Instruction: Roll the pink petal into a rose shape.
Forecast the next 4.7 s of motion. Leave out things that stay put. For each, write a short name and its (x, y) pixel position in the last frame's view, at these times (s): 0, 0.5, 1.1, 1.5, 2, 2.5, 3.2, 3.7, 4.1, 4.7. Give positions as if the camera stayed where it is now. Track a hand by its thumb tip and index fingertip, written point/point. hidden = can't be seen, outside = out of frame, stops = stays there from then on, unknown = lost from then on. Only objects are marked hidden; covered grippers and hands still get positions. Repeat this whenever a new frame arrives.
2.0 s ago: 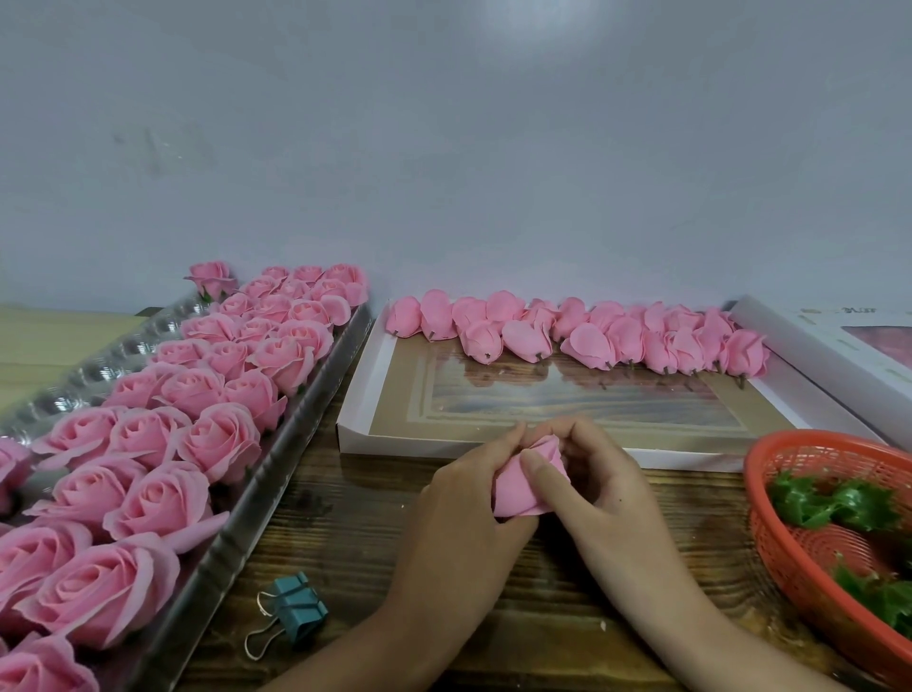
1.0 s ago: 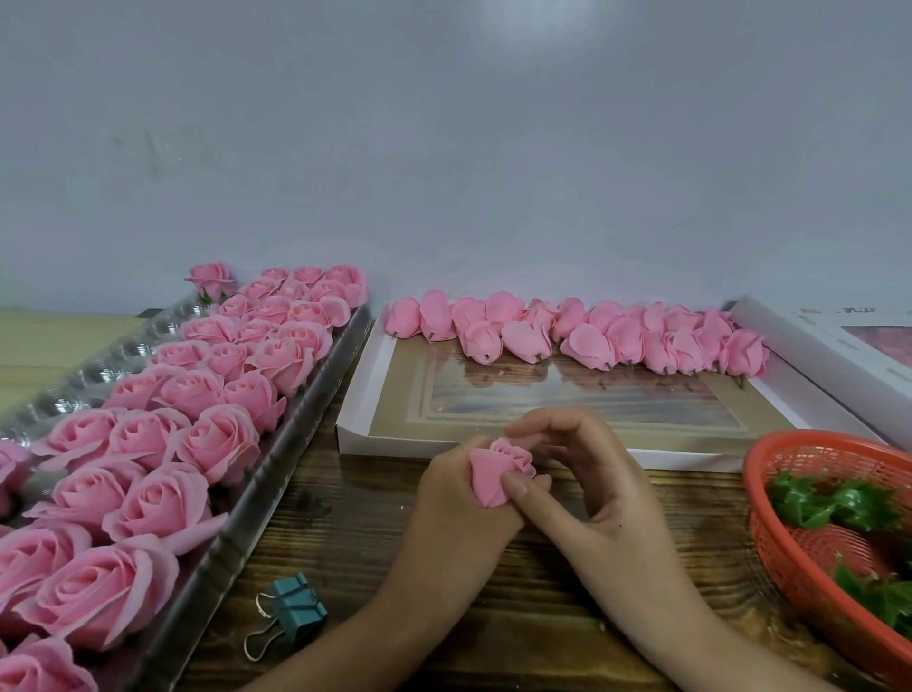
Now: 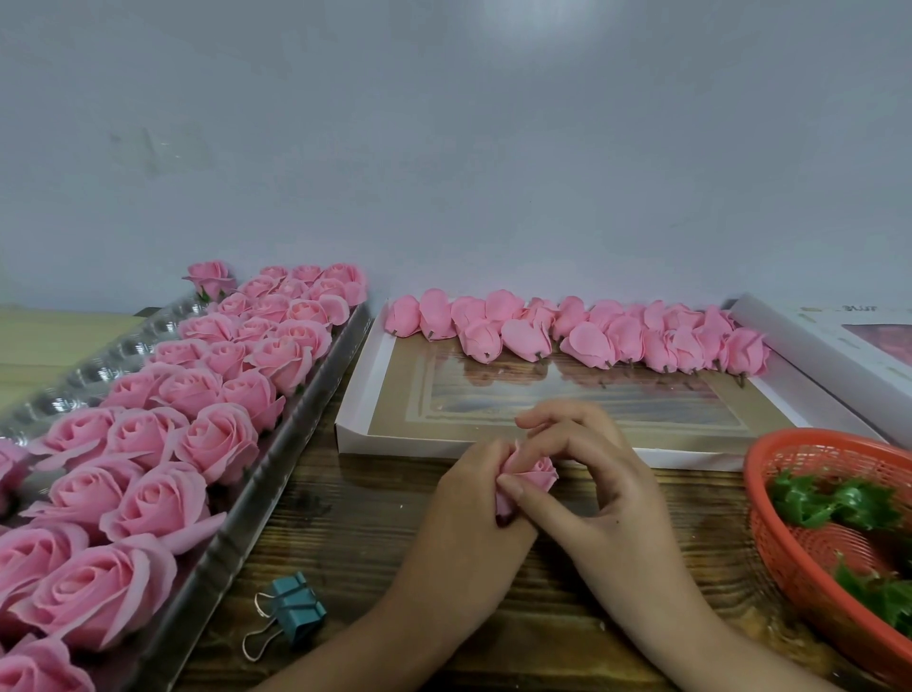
pink artificial rose: (524, 477) (528, 468) (504, 477) (510, 472) (504, 475) (494, 472) (496, 474) (497, 477) (508, 479) (521, 480)
left hand: (555, 477)/(556, 477) (549, 483)/(556, 456) (561, 494)/(553, 466) (542, 486)/(537, 476) (546, 492)/(528, 472) (540, 489)/(529, 456) (539, 481)/(517, 458) (534, 485)/(523, 465) (540, 493)/(531, 458) (555, 490)/(527, 438)
right hand: (496, 482)/(509, 479) (509, 472)/(528, 425) (492, 486)/(494, 453) (488, 497)/(498, 460) (490, 490)/(493, 461) (511, 464)/(483, 443) (483, 502)/(485, 461) (487, 488)/(475, 470) (479, 500)/(482, 476) (483, 495)/(491, 473)

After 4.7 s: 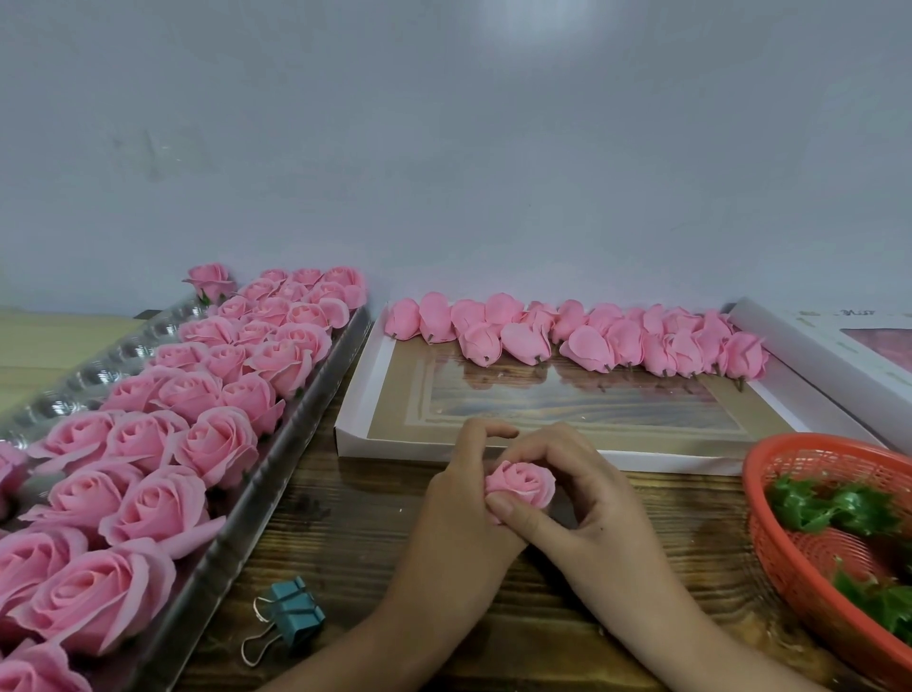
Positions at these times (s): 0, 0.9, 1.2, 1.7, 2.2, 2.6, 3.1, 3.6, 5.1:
pink artificial rose: (520, 485) (512, 484) (516, 483) (509, 478) (506, 484) (510, 488) (515, 488) (516, 485) (480, 469)
left hand: (555, 495)/(526, 443) (547, 503)/(534, 455) (545, 496)/(534, 459) (540, 494)/(528, 456) (543, 500)/(532, 458) (545, 497)/(534, 461) (541, 501)/(537, 461) (540, 494)/(535, 456) (512, 461)/(526, 451)
right hand: (482, 500)/(490, 478) (483, 508)/(486, 485) (483, 508)/(490, 472) (480, 505)/(492, 470) (485, 511)/(486, 481) (488, 492)/(493, 478) (482, 501)/(489, 485) (486, 498)/(490, 478) (642, 389)/(636, 396)

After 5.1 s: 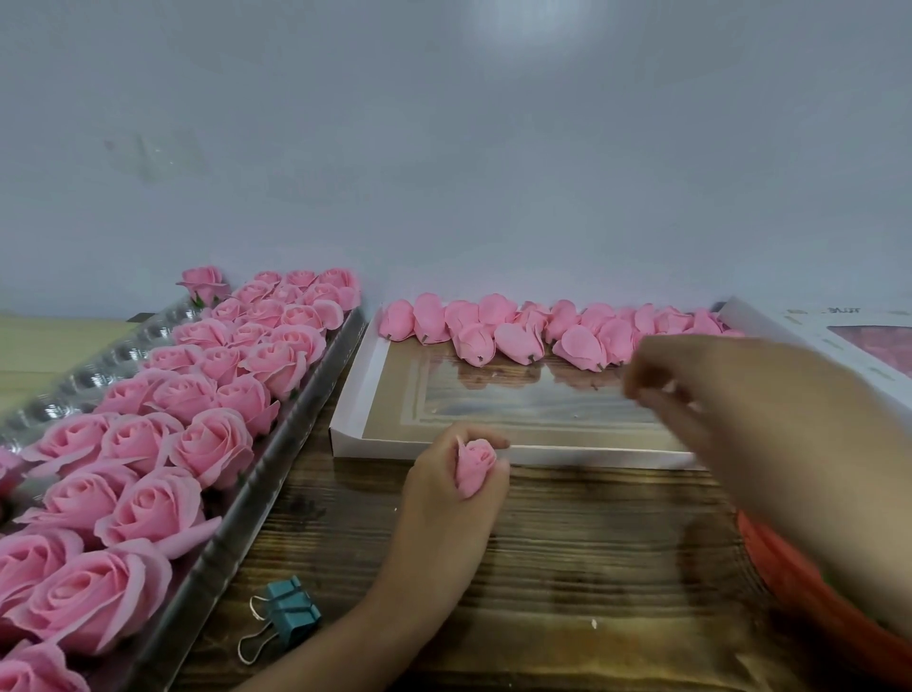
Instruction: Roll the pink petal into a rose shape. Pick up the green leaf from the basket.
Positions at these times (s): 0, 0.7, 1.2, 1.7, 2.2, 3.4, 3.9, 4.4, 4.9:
pink artificial rose: (475, 467) (436, 446) (424, 454) stops
green leaf calyx: hidden hidden (810, 476) (823, 472) (818, 483) hidden (818, 453) (693, 389) (503, 538)
left hand: (506, 459)/(519, 448) (480, 426)/(489, 462) (452, 418)/(472, 456) (453, 416)/(471, 450) (455, 417)/(472, 451) (460, 417)/(475, 460) (460, 419)/(477, 465) (453, 419)/(478, 455) (463, 406)/(486, 456)
right hand: (632, 385)/(626, 393) (794, 522)/(780, 515) (797, 514)/(810, 456) (791, 491)/(799, 459) (801, 506)/(796, 459) (771, 473)/(764, 473) (842, 459)/(803, 446) (672, 386)/(653, 383) (497, 545)/(494, 552)

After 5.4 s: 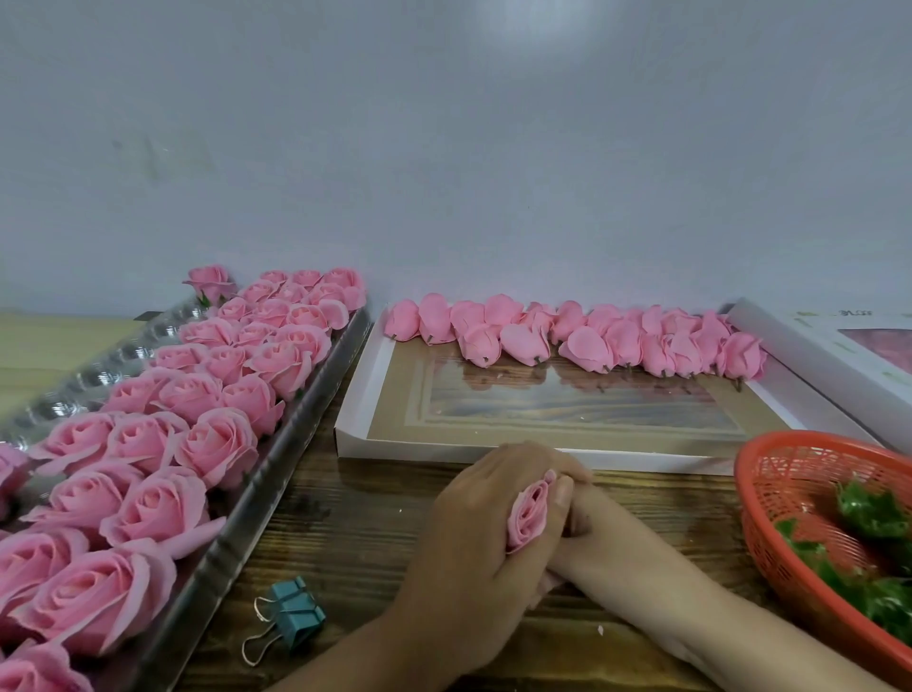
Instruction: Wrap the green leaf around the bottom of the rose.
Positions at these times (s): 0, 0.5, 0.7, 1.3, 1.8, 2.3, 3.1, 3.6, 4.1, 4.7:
pink artificial rose: (529, 514) (511, 488) (514, 488) (525, 494) (522, 492) (505, 482) (479, 467) (490, 475) (498, 474) (512, 479)
green leaf calyx: hidden hidden hidden hidden hidden hidden (506, 502) (516, 511) (530, 514) hidden
left hand: (570, 475)/(593, 472) (544, 454)/(563, 463) (548, 456)/(567, 461) (559, 467)/(570, 464) (559, 469)/(562, 468) (538, 454)/(562, 468) (508, 432)/(552, 448) (503, 445)/(552, 464) (541, 456)/(568, 456) (581, 513)/(547, 456)
right hand: (495, 535)/(481, 563) (501, 515)/(477, 529) (503, 512)/(475, 522) (503, 509)/(478, 513) (500, 513)/(476, 521) (503, 500)/(471, 499) (484, 545)/(482, 501) (479, 542)/(497, 534) (486, 525)/(477, 492) (508, 527)/(491, 475)

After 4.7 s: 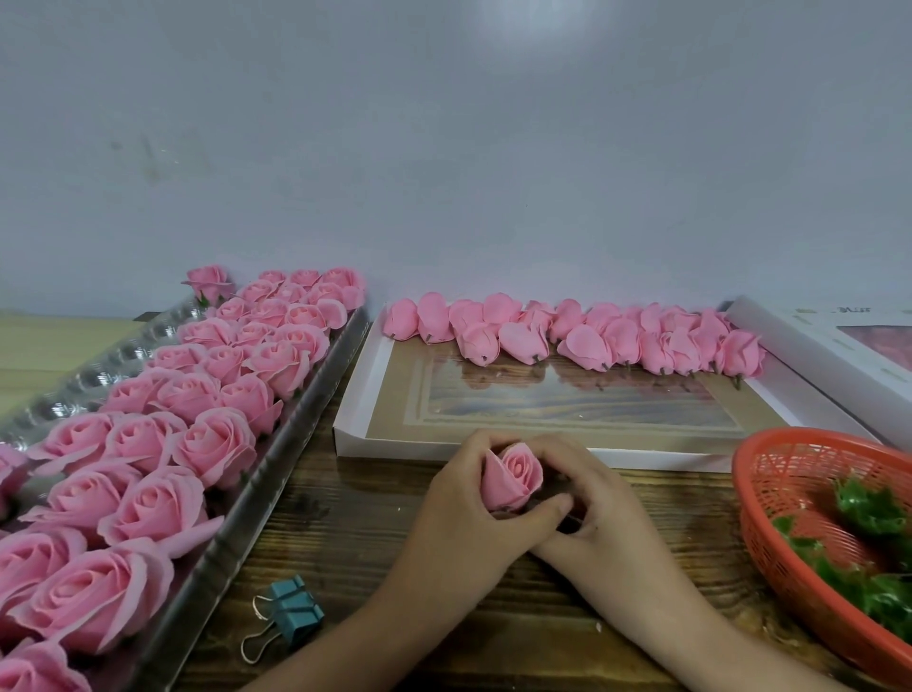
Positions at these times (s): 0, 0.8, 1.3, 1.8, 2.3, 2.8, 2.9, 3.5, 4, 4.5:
pink artificial rose: (510, 477) (496, 475) (503, 490) (498, 474) (504, 481) (494, 473) (492, 474) (487, 474) (519, 503) (526, 507)
left hand: (579, 511)/(545, 453) (557, 485)/(547, 479) (549, 507)/(548, 488) (549, 480)/(539, 482) (539, 493)/(536, 494) (539, 478)/(530, 458) (539, 476)/(529, 462) (536, 484)/(526, 487) (557, 512)/(534, 523) (579, 517)/(551, 512)
right hand: (506, 525)/(489, 473) (502, 491)/(488, 451) (508, 492)/(489, 472) (518, 483)/(530, 438) (520, 481)/(514, 477) (526, 475)/(517, 477) (531, 472)/(517, 475) (524, 496)/(495, 495) (547, 446)/(541, 449) (530, 456)/(536, 485)

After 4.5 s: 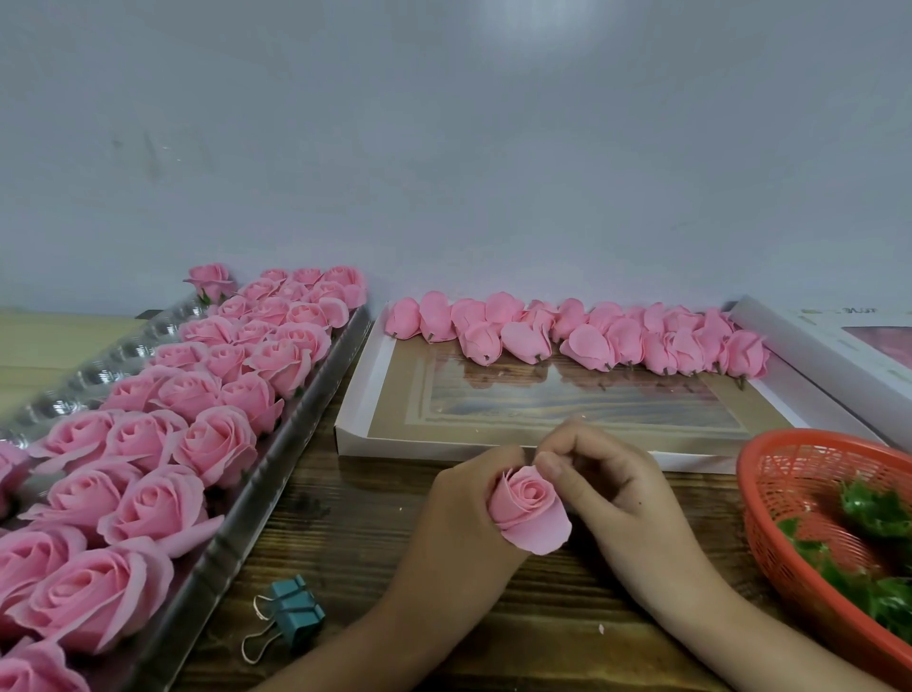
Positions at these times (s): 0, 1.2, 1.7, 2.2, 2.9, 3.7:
left hand: (582, 518)/(554, 513) (573, 523)/(556, 526) (553, 508)/(554, 516) (531, 513)/(545, 511) (533, 514)/(547, 523) (515, 507)/(553, 503)
right hand: (533, 457)/(539, 486) (529, 464)/(543, 484) (547, 459)/(525, 460) (509, 495)/(507, 493) (502, 504)/(501, 495) (506, 493)/(506, 488)

